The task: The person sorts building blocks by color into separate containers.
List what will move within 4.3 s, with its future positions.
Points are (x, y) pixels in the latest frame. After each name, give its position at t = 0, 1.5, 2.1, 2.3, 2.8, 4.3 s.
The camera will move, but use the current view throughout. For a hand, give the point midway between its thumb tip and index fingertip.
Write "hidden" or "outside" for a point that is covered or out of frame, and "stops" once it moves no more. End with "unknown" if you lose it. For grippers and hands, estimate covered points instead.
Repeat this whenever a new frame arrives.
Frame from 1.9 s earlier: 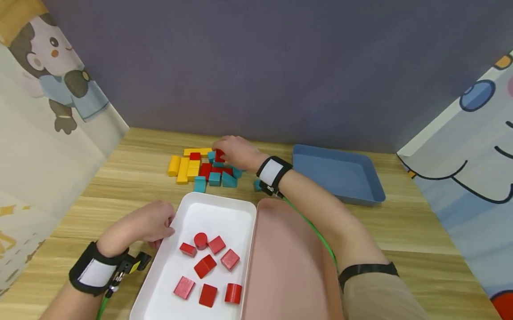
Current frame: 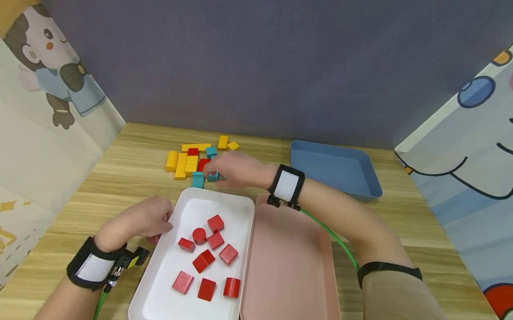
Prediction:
red rectangular block: hidden (216, 166) (217, 165) (218, 183) (232, 226) (234, 232)
right hand: (211, 185) (218, 168) (217, 171) (217, 187) (231, 231) (208, 162)

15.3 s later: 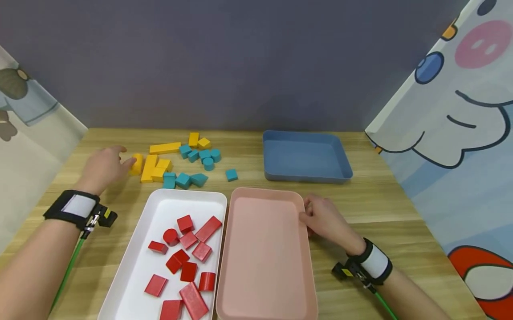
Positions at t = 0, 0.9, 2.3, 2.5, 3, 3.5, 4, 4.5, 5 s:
yellow cylinder block: (137, 164) (147, 141) (250, 236) (246, 233) stops
flat yellow plank block: (149, 168) (149, 168) (149, 168) (149, 168) (149, 168) (149, 167) (147, 167) (149, 141) (252, 196)
left hand: (130, 157) (152, 140) (250, 230) (226, 198) (150, 160) (154, 164) (153, 166) (156, 149) (252, 207)

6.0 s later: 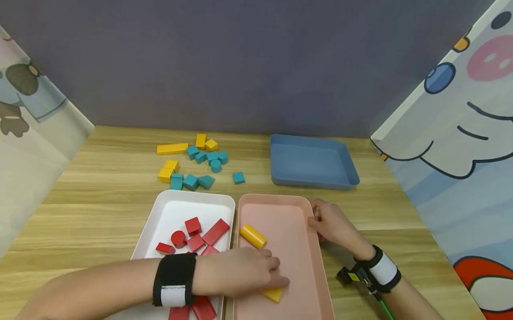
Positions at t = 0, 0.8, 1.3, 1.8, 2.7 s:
flat yellow plank block: (271, 292) (261, 283) stops
yellow cube block: (165, 175) hidden hidden (168, 175) (190, 166)
left hand: (276, 288) (179, 163) (175, 165) (172, 167) (194, 171)

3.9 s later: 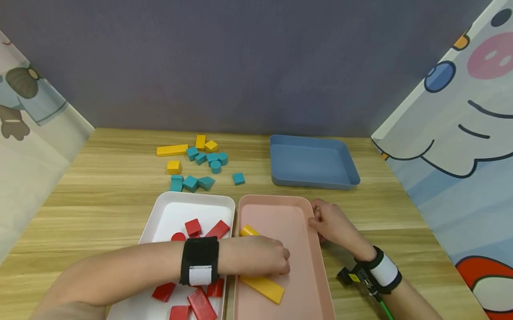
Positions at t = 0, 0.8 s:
left hand: (279, 277) (250, 211)

